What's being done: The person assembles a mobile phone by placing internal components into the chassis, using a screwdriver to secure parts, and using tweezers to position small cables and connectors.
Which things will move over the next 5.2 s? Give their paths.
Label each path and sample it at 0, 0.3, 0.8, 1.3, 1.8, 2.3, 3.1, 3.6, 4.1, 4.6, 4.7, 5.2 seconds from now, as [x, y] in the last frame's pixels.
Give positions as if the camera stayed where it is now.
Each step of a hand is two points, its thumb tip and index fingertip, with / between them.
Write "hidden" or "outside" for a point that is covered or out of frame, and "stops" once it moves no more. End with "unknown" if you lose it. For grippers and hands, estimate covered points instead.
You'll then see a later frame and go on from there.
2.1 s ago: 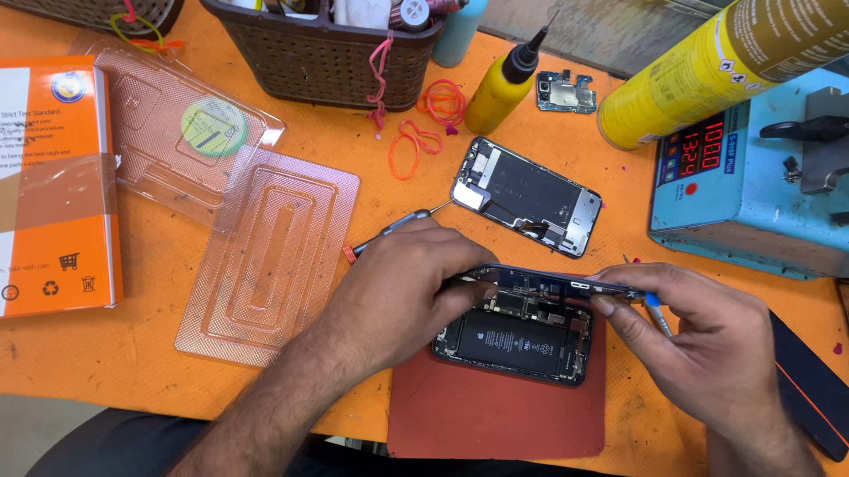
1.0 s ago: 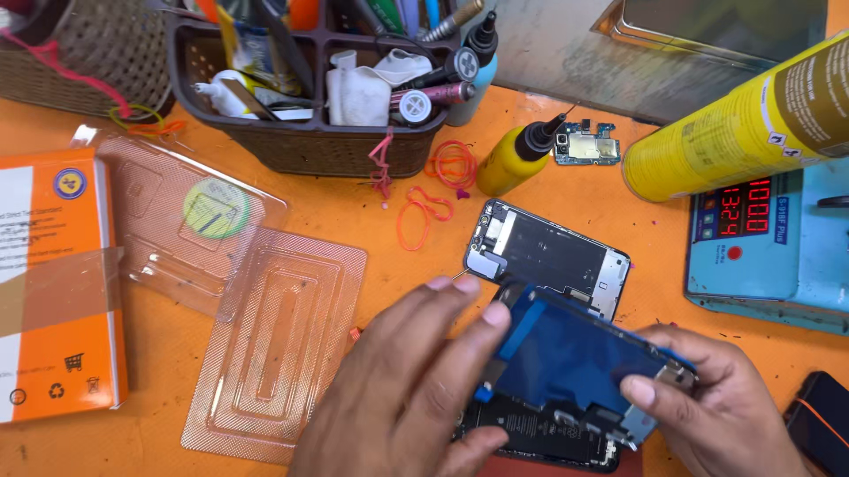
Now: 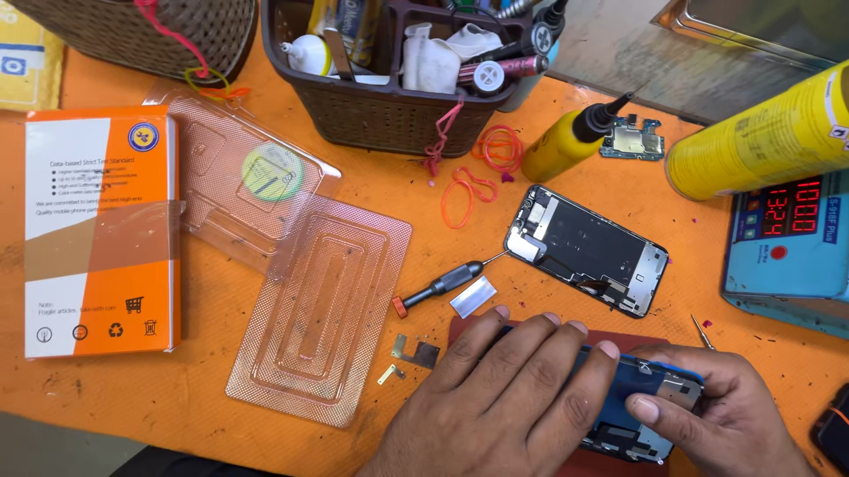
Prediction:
phone screen with blue backing: [604, 401] [601, 406] [485, 294] [478, 294] [513, 324] [541, 426] [543, 431] [530, 430] [522, 431] [514, 448] stops
open phone chassis with battery: hidden hidden [556, 387] [559, 388] [671, 382] [704, 376] [705, 363] [741, 373] stops
phone screen with black backing: [586, 250] [586, 250] [586, 250] [586, 250] [586, 250] [586, 250] [586, 250] [586, 250] [586, 250] [586, 250] [572, 251] [565, 249]
grey screwdriver with orange cap: [448, 281] [448, 281] [448, 281] [448, 281] [448, 281] [448, 281] [448, 281] [430, 283] [404, 271] [403, 267] [404, 262] [421, 256]
silver screwdriver with blue cap: [706, 341] [706, 341] [706, 341] [706, 341] [720, 332] [762, 329] stops
left hand: [572, 411]/[588, 352] [564, 423]/[589, 351] [452, 348]/[428, 235] [442, 346]/[420, 231] [474, 372]/[461, 250] [505, 458]/[540, 384] [473, 376]/[471, 319] [409, 311]/[404, 281] [401, 282]/[392, 259] [414, 271]/[406, 233] [420, 270]/[412, 219] [430, 269]/[424, 202]
right hand: [643, 409]/[629, 373] [633, 416]/[620, 382] [576, 444]/[601, 325] [573, 450]/[584, 343] [673, 434]/[723, 351] [701, 427]/[749, 352] [681, 391]/[730, 300] outside/[540, 366] outside/[523, 390] [573, 323]/[609, 228] [567, 305]/[602, 206] [566, 300]/[589, 195]

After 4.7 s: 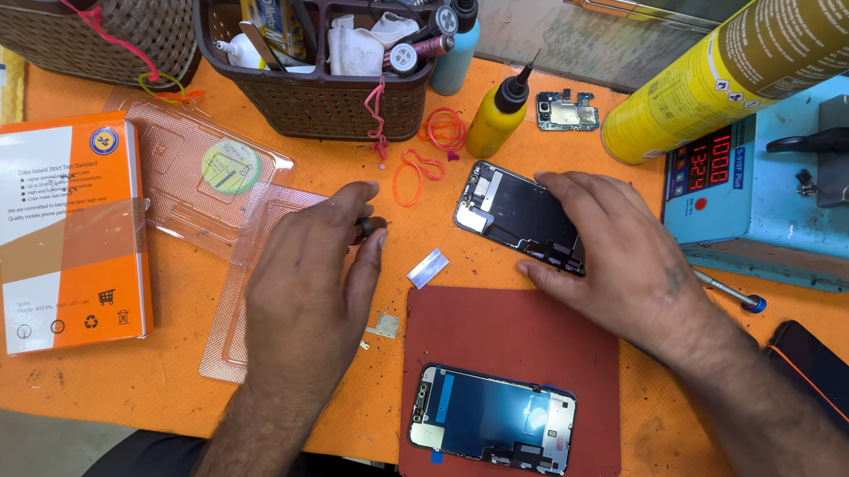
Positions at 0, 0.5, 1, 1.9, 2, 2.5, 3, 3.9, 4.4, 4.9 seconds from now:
phone screen with black backing: [528, 219] [526, 221] [514, 310] [513, 317] stops
grey screwdriver with orange cap: [363, 228] [382, 226] [397, 241] [429, 276] [429, 272] [429, 269] [406, 208] [435, 210] stops
black screwdriver with ringed grip: [428, 29] [428, 29] [428, 29] [428, 29] [428, 29] [428, 29] [428, 29] hidden hidden [426, 244]
left hand: [380, 237]/[366, 188] [393, 239]/[378, 174] [389, 242]/[379, 181] [447, 294]/[433, 216] [445, 291]/[431, 211] [444, 292]/[430, 208] [405, 235]/[397, 217] [470, 104]/[441, 18] outside [436, 237]/[440, 175]
right hand: [526, 268]/[546, 173] [528, 266]/[539, 167] [528, 361]/[517, 253] [522, 361]/[520, 272] [519, 362]/[518, 273] [523, 342]/[520, 279] [527, 340]/[525, 280] [527, 340]/[522, 281] [530, 338]/[523, 279] [526, 336]/[508, 281]

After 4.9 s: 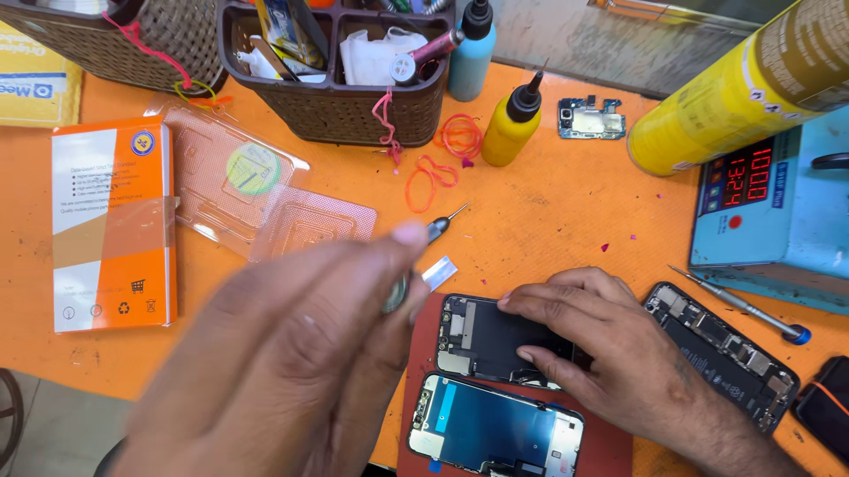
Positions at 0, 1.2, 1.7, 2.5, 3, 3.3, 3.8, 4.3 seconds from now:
phone screen with black backing: [512, 343] [505, 325] [507, 327] [517, 339] [515, 343] [514, 355] [514, 355] [506, 358]
left hand: [404, 288]/[398, 232] [463, 304]/[446, 251] [468, 304]/[456, 243] [480, 366]/[508, 279] [472, 316]/[498, 256] [467, 329]/[495, 269] [480, 331]/[492, 272] [476, 327]/[495, 270]
right hand: [528, 361]/[509, 305] [514, 343]/[504, 299] [515, 345]/[505, 296] [515, 347]/[512, 298] [509, 351]/[508, 308] [531, 318]/[541, 276] [517, 286]/[518, 256] [511, 319]/[517, 286]

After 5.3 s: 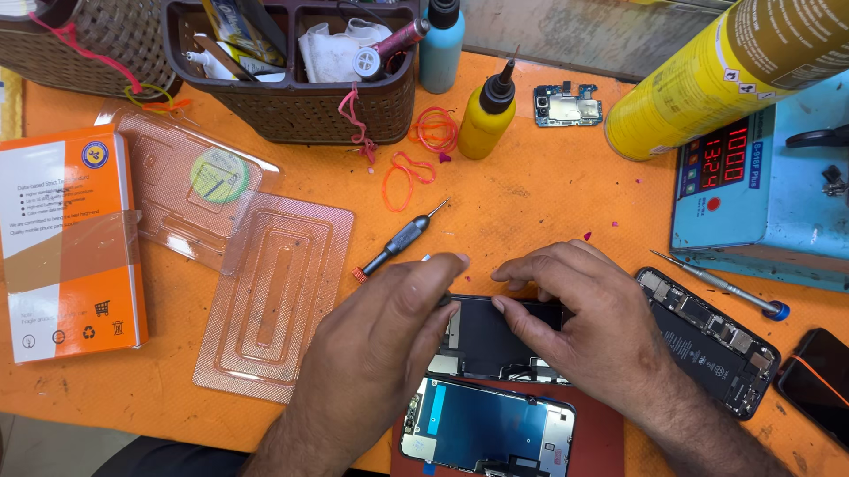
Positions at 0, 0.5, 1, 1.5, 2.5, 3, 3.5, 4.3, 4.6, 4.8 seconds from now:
black screwdriver with ringed grip: [443, 302] [422, 282] [406, 288] [415, 297] hidden hidden hidden hidden hidden hidden
left hand: [453, 315]/[455, 251] [461, 307]/[408, 226] [434, 304]/[392, 233] [434, 317]/[411, 246] [444, 314]/[438, 247] [440, 323]/[460, 255] [450, 327]/[474, 268] [445, 322]/[469, 262] [449, 318]/[461, 256] [444, 334]/[474, 277]
right hand: [501, 313]/[506, 277] [485, 326]/[493, 299] [530, 272]/[534, 255] [539, 271]/[537, 250] [506, 320]/[510, 283] [508, 321]/[510, 286] [505, 321]/[510, 286] [534, 276]/[538, 262] [559, 250]/[559, 237] [558, 256]/[558, 237]

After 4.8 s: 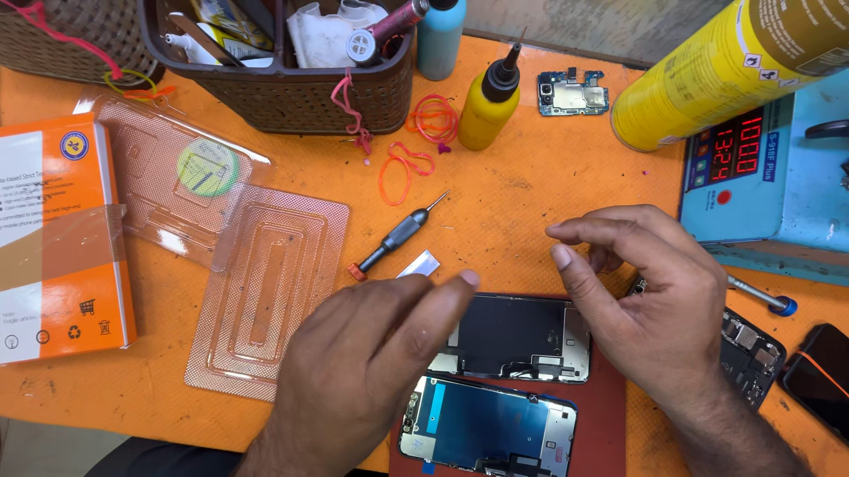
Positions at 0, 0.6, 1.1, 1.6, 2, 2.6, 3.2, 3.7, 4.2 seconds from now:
black screwdriver with ringed grip: hidden hidden hidden [412, 286] [409, 286] [403, 285] [369, 289] [368, 296] hidden
left hand: [443, 337]/[475, 279] [446, 324]/[452, 272] [433, 326]/[444, 266] [447, 311]/[385, 227] [449, 313]/[387, 225] [445, 311]/[381, 224] [422, 309]/[336, 230] [413, 307]/[334, 236] [442, 338]/[435, 272]
right hand: [563, 252]/[563, 233] [554, 258]/[558, 238] [549, 263]/[553, 243] [503, 317]/[508, 285] [488, 324]/[497, 303] [482, 318]/[487, 297] [512, 257]/[512, 240] [505, 263]/[503, 241] [506, 289]/[513, 268]

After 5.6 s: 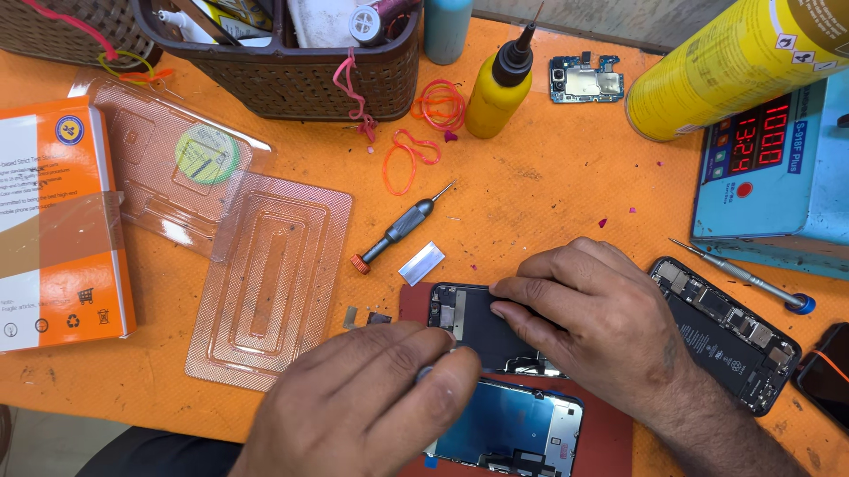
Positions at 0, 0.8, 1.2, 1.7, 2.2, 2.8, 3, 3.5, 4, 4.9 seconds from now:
black screwdriver with ringed grip: [424, 375] hidden hidden hidden hidden hidden [414, 342] [400, 335] [380, 334] [360, 216]
left hand: [444, 391]/[456, 358] [439, 389]/[452, 329] [443, 384]/[459, 348] [441, 390]/[462, 345] [430, 407]/[455, 351] [445, 370]/[445, 312] [441, 359]/[415, 294] [441, 350]/[389, 274] [433, 339]/[362, 281] [368, 238]/[346, 226]
right hand: [501, 318]/[505, 292] [500, 315]/[505, 291] [507, 316]/[509, 290] [531, 287]/[523, 270] [524, 285]/[519, 271] [525, 292]/[522, 272] [515, 306]/[514, 286] [483, 356]/[485, 335] [539, 261]/[541, 243] [530, 259]/[534, 240]

